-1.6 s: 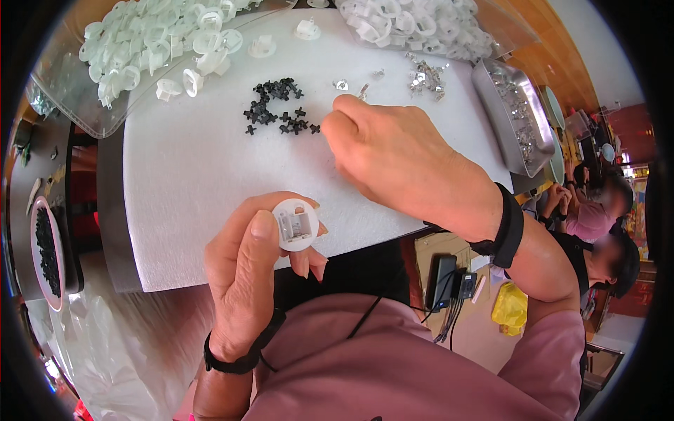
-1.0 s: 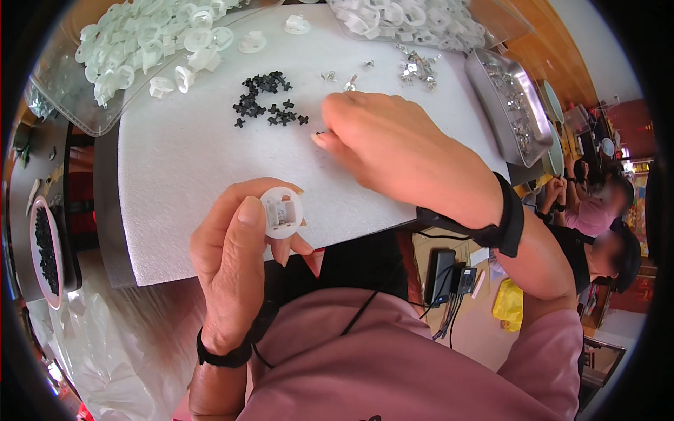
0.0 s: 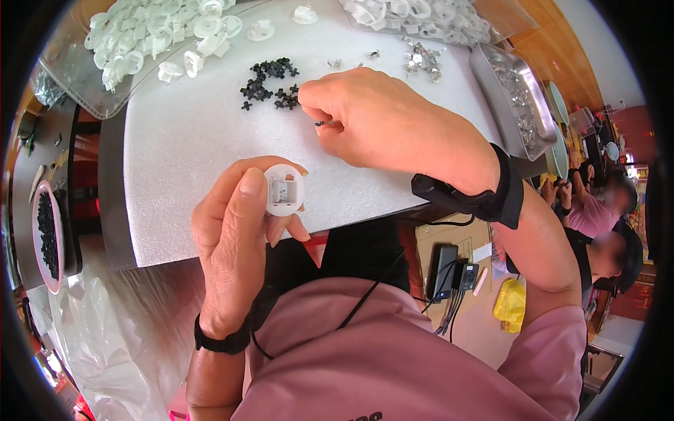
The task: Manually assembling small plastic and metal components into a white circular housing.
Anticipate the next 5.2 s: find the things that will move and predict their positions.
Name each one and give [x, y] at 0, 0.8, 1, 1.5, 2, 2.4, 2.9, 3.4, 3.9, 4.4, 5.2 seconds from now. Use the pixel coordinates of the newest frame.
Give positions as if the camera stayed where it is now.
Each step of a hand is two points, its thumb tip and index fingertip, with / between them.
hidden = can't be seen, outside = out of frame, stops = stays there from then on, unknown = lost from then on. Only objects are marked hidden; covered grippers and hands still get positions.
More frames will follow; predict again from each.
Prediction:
white circular housing with metal insert: [282, 191] [281, 191] [283, 195] [276, 193] [277, 194] [272, 192] [263, 185] [264, 188] [269, 187] stops
black cross-shaped plastic piece: [320, 123] [319, 143] [317, 147] [312, 158] [306, 153] [299, 149] [244, 175] [250, 179] [256, 176] [257, 180] [263, 175]
left hand: [251, 165]/[299, 173] [249, 165]/[297, 172] [249, 167]/[294, 172] [241, 169]/[293, 173] [240, 168]/[293, 173] [241, 172]/[290, 177] [264, 207]/[253, 162] [241, 163]/[269, 198] [237, 145]/[272, 197] [243, 145]/[275, 196] [264, 167]/[285, 177]
right hand: [335, 128]/[330, 121] [339, 152]/[329, 145] [327, 167]/[316, 158] [331, 160]/[323, 152] [344, 182]/[331, 172] [319, 157]/[324, 154] [273, 174]/[268, 171] [280, 179]/[282, 178] [287, 176]/[286, 175] [297, 188]/[302, 183] [290, 168]/[292, 164]

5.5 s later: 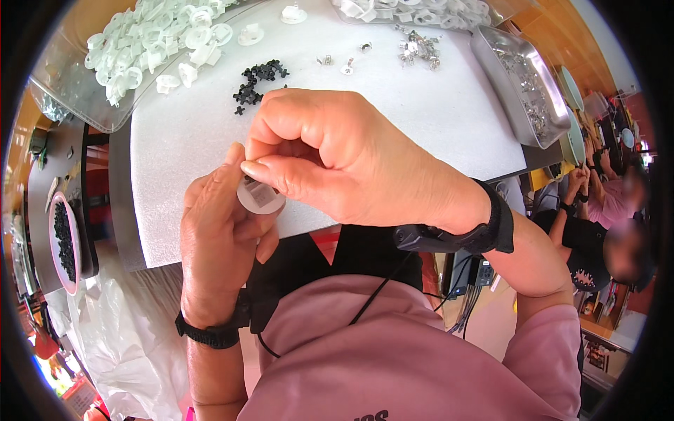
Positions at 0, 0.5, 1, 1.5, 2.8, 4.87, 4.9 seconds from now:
white circular housing with metal insert: [261, 191] [251, 190] [256, 191] [260, 191] [285, 204] [273, 181] [273, 181]
black cross-shaped plastic piece: [249, 178] [248, 181] [248, 185] [247, 188] [277, 202] hidden hidden
left hand: [254, 183]/[271, 158] [221, 150]/[246, 201] [223, 146]/[264, 193] [226, 153]/[276, 185] [248, 170]/[291, 191] [237, 163]/[280, 166] [237, 163]/[279, 165]
right hand: [266, 170]/[273, 165] [262, 184]/[267, 173] [274, 196]/[284, 188] [281, 199]/[259, 181] [296, 215]/[326, 206] [283, 198]/[291, 175] [283, 197]/[289, 174]

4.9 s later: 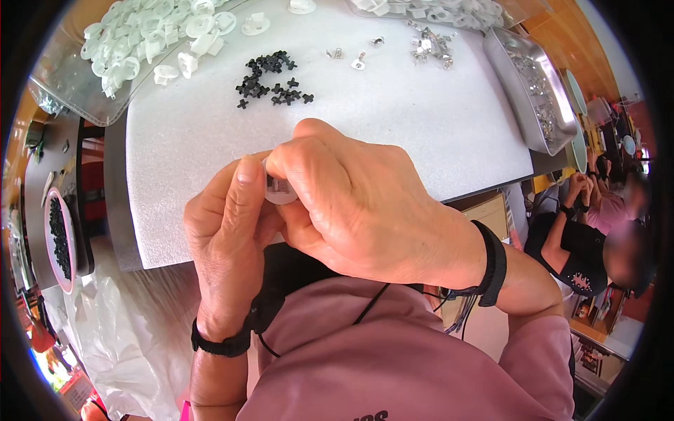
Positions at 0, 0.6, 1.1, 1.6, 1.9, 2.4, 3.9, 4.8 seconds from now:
white circular housing with metal insert: [280, 181] [301, 204] hidden hidden hidden hidden hidden hidden
white circular plastic housing: [301, 6] [301, 6] [301, 6] outside [291, 19] [234, 185] [303, 134] [302, 89]
left hand: [241, 161]/[286, 163] [274, 180]/[278, 140] [287, 183]/[312, 164] [290, 189]/[318, 172] [288, 187]/[320, 171] [216, 172]/[270, 160] [291, 144]/[296, 108] [283, 90]/[309, 86]
right hand: [291, 199]/[299, 174] [311, 220]/[297, 171] unknown

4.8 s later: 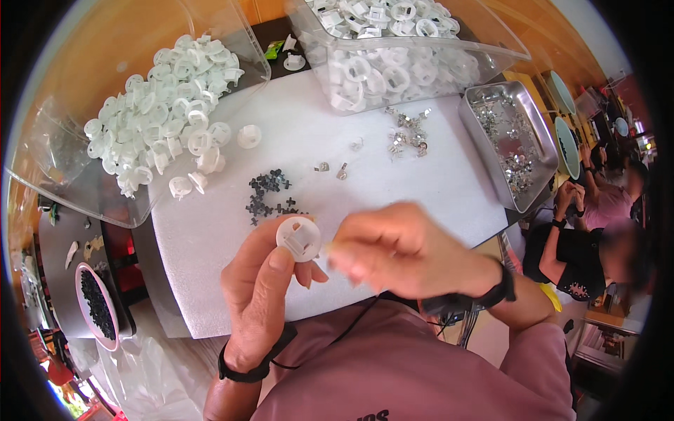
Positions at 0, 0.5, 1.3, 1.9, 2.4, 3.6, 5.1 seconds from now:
white circular plastic housing: [298, 239] [309, 248] [314, 247] [314, 249] [314, 251] [313, 247] [310, 246]
small metal contact clip: [342, 172] [342, 174] [334, 171] [334, 168] [339, 181] [309, 246] [307, 244]
left hand: [285, 250]/[302, 220] [296, 250]/[311, 233] [296, 239]/[320, 233] [296, 237]/[322, 236] [294, 235]/[323, 236] [293, 235]/[319, 229] [287, 235]/[311, 225]
right hand: [343, 240]/[348, 259] [371, 173]/[367, 170] [360, 176]/[358, 169] [358, 171]/[352, 162] [357, 177]/[357, 172] [336, 248]/[331, 242] [337, 260]/[321, 255]

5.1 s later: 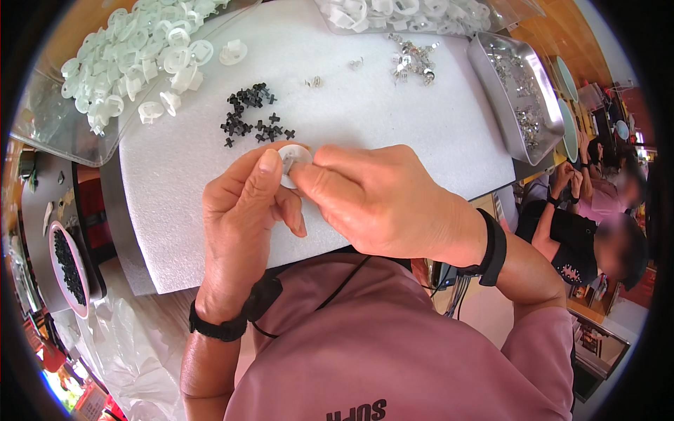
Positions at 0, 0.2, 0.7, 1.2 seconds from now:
left hand: [266, 152]/[298, 148] [264, 153]/[296, 148] [271, 159]/[296, 147] [283, 165]/[296, 144]
right hand: [327, 191]/[308, 179] [334, 196]/[327, 188] [313, 178]/[312, 171] [313, 173]/[327, 174]

